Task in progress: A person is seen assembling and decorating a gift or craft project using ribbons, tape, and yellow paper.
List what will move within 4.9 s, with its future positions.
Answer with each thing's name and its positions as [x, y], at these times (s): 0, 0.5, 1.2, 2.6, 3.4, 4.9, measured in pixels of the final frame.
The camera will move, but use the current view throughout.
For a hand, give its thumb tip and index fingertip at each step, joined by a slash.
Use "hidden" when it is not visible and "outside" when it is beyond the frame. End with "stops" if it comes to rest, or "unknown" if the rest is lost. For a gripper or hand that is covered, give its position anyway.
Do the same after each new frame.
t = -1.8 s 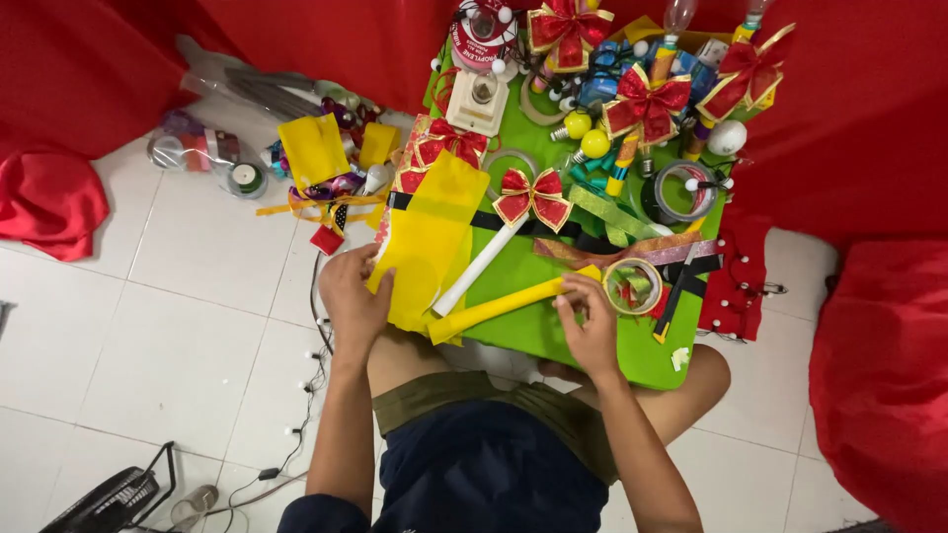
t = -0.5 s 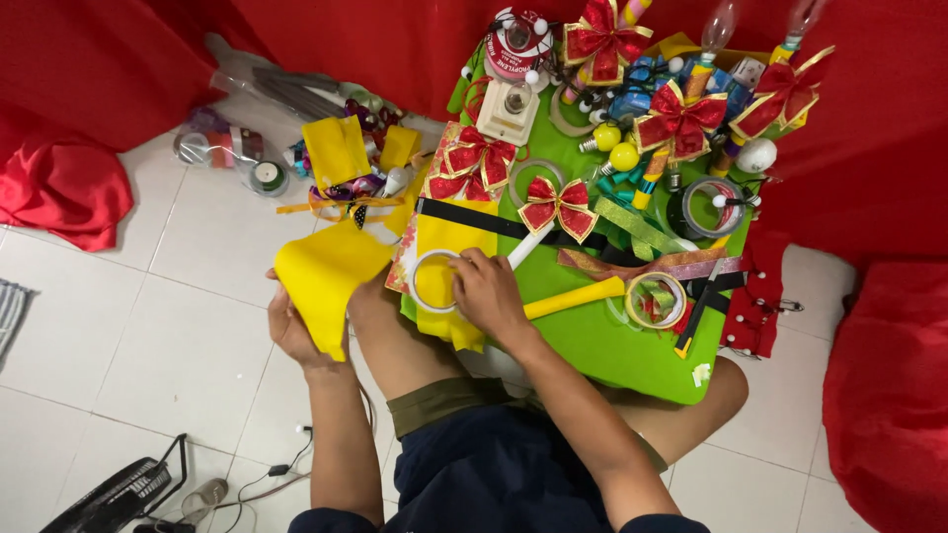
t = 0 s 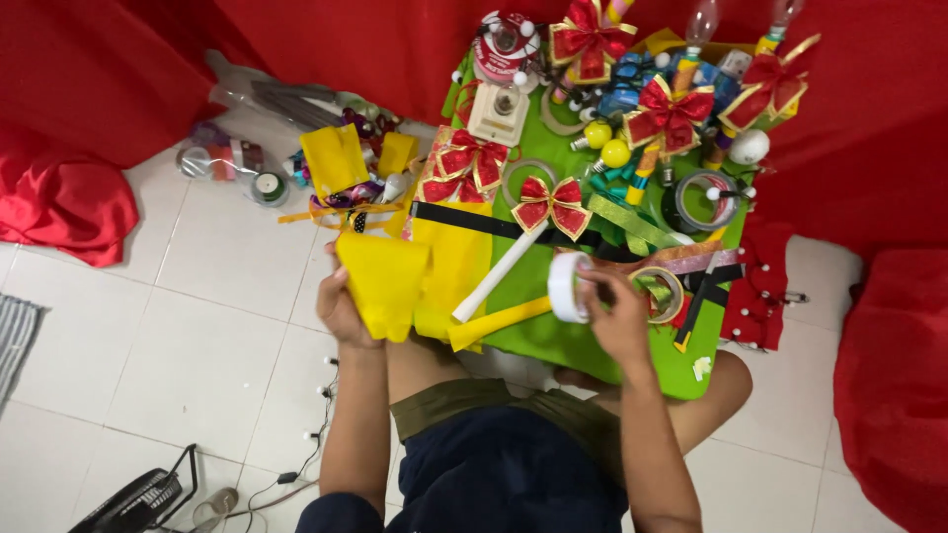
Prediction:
yellow paper sheet: [382, 281] [466, 249] [460, 248] [459, 263] stops
white tape roll: [569, 287] [709, 327] [696, 384] [720, 462] stops
yellow paper-wrapped tube: [515, 314] [515, 314] [515, 314] [572, 321] [581, 341] [566, 368]
left hand: [347, 274]/[331, 246] [417, 271]/[415, 257] [426, 281]/[423, 272] [540, 348]/[534, 328] [551, 386]/[547, 363] [565, 376]/[569, 361]
right hand: [587, 291]/[584, 280] [686, 337]/[690, 328] [663, 368]/[667, 359] [581, 361]/[585, 333] [559, 353]/[572, 323] [577, 348]/[587, 329]

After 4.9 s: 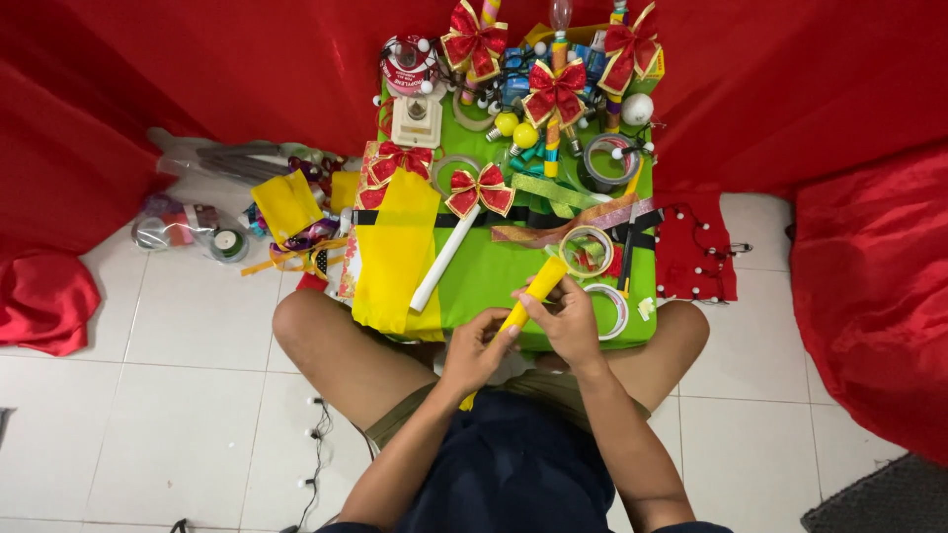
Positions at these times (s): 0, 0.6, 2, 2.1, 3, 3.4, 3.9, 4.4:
yellow paper-wrapped tube: [515, 321] [517, 313] [545, 281] [540, 273] [442, 273] [442, 281] [451, 291] [455, 296]
left hand: [516, 328]/[518, 316] [513, 322]/[515, 307] [530, 340]/[532, 317] [525, 335]/[528, 310] [466, 300]/[469, 276] [473, 304]/[467, 284] [486, 317]/[477, 298] [473, 313]/[471, 291]
right hand: [519, 299]/[526, 282] [509, 312]/[516, 289] [548, 252]/[555, 231] [551, 257]/[554, 228] [504, 325]/[504, 306] [502, 329]/[503, 306] [498, 338]/[500, 317] [495, 343]/[495, 320]

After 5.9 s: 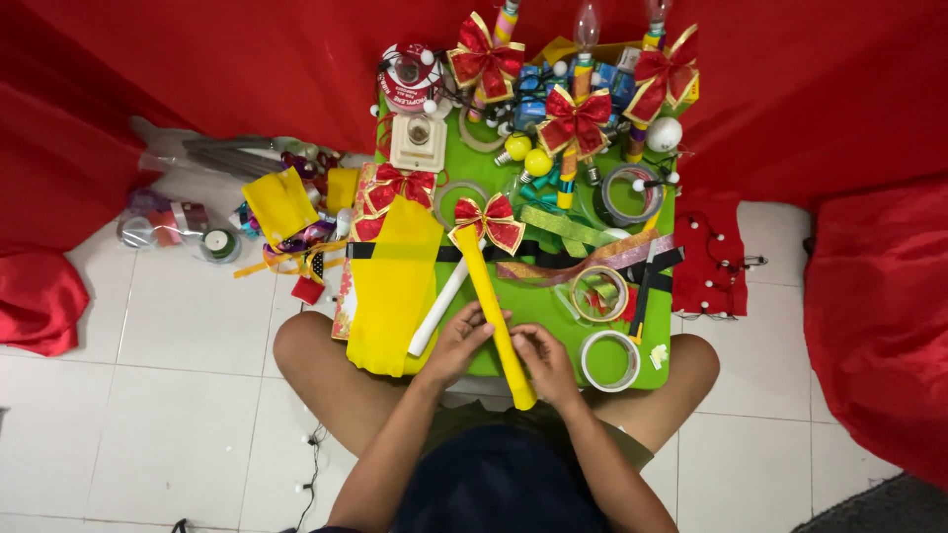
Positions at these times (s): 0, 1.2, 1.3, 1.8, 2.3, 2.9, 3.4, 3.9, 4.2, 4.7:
left hand: [494, 326]/[499, 300] [489, 321]/[493, 296] [486, 318]/[492, 292] [480, 315]/[486, 290] [482, 316]/[486, 290] [496, 312]/[484, 285] [473, 282]/[478, 270] [444, 260]/[457, 258] [478, 291]/[473, 272] [472, 289]/[474, 270]
right hand: [516, 338]/[510, 331] [502, 351]/[506, 328] [506, 347]/[506, 328] [505, 346]/[504, 326] [505, 348]/[505, 327] stops

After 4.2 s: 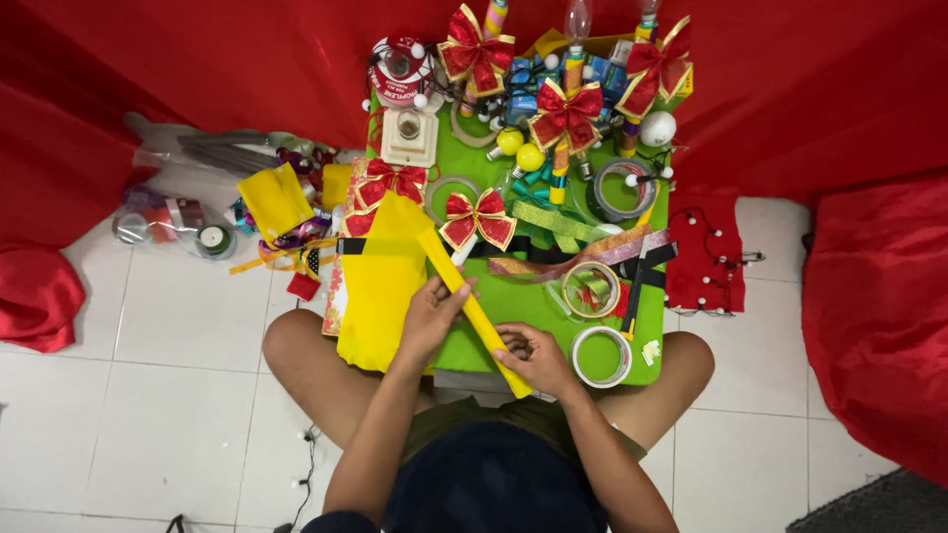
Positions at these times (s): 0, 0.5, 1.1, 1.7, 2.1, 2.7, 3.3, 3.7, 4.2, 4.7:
yellow paper-wrapped tube: [474, 311] [475, 312] [482, 303] [504, 297] [507, 299] [506, 298] [491, 295] [469, 304] [446, 294] [475, 299]
white tube: [462, 253] [462, 253] [462, 253] [462, 253] [445, 293] [387, 289] stops
left hand: [468, 288]/[464, 269] [462, 286]/[465, 267] [484, 315]/[491, 282] [470, 323]/[463, 297] [434, 321]/[431, 301] [387, 317]/[372, 291] [459, 317]/[469, 291] [467, 320]/[472, 297] [463, 316]/[453, 296] [450, 322]/[440, 304]
right hand: [496, 354]/[495, 328] [497, 353]/[496, 327] [498, 344]/[501, 323] [508, 341]/[508, 317] [509, 345]/[511, 317] [506, 343]/[508, 316] [492, 339]/[495, 314] [479, 350]/[484, 322] [475, 360]/[482, 325] [509, 337]/[504, 317]

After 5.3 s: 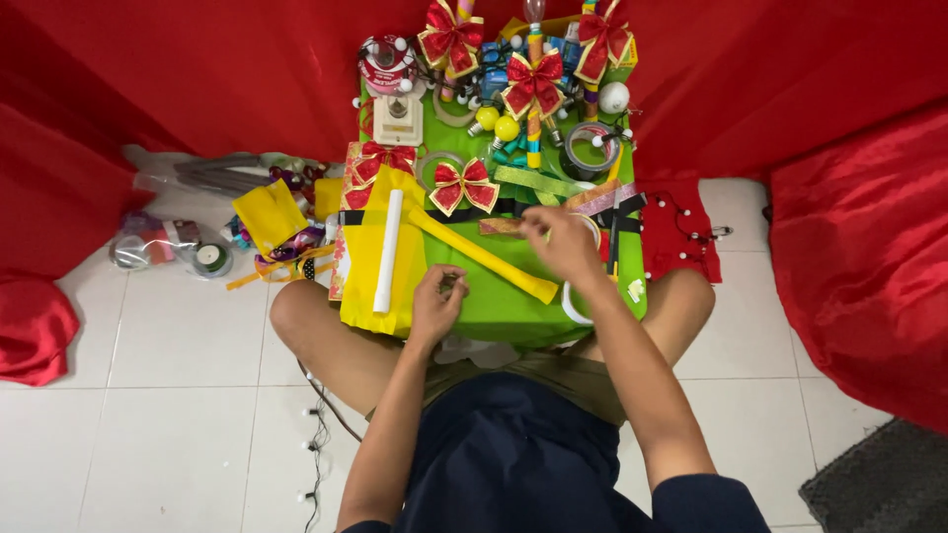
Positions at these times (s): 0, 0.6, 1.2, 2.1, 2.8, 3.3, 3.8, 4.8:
orange glitter ribbon: [507, 227] [507, 227] [507, 227] [507, 227] [516, 227] [523, 204] [535, 301] [464, 319]
left hand: [460, 281]/[464, 274] [462, 281]/[465, 276] [461, 282]/[465, 277] [459, 282]/[463, 278] [459, 283]/[464, 280] [460, 283]/[465, 278] [520, 348]/[523, 303] [430, 280]/[448, 252]
right hand: [524, 232]/[523, 220] [594, 230]/[599, 219] [519, 248]/[519, 239] [531, 215]/[529, 217] [515, 225]/[520, 225] [515, 195]/[513, 187] [587, 298]/[560, 289] [538, 309]/[507, 310]

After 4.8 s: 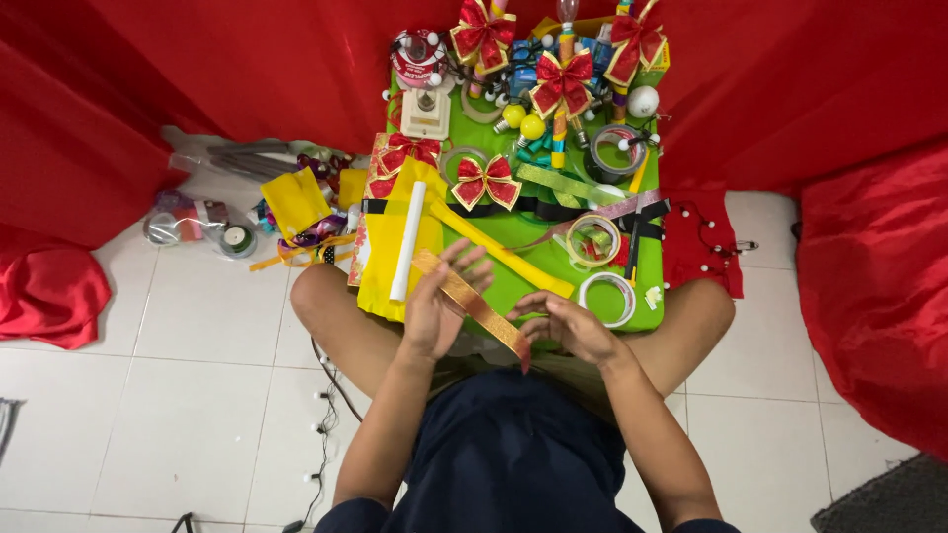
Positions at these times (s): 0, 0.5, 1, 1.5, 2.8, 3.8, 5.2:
white tape roll: [606, 299] [606, 299] [606, 299] [606, 299] [546, 327] [538, 317] [538, 317]
orange glitter ribbon: [477, 306] [473, 302] [459, 292] [482, 279] stops
left hand: [446, 266]/[466, 240] [459, 271]/[486, 247] [399, 254]/[412, 231] [392, 255]/[353, 226] [530, 343]/[530, 310] [516, 334]/[528, 315] [504, 337]/[522, 314]
right hand: [551, 304]/[520, 303] [497, 342]/[491, 325] [520, 323]/[518, 309] [563, 284]/[565, 269] [571, 332]/[571, 307] [542, 338]/[535, 313] [543, 341]/[540, 319]

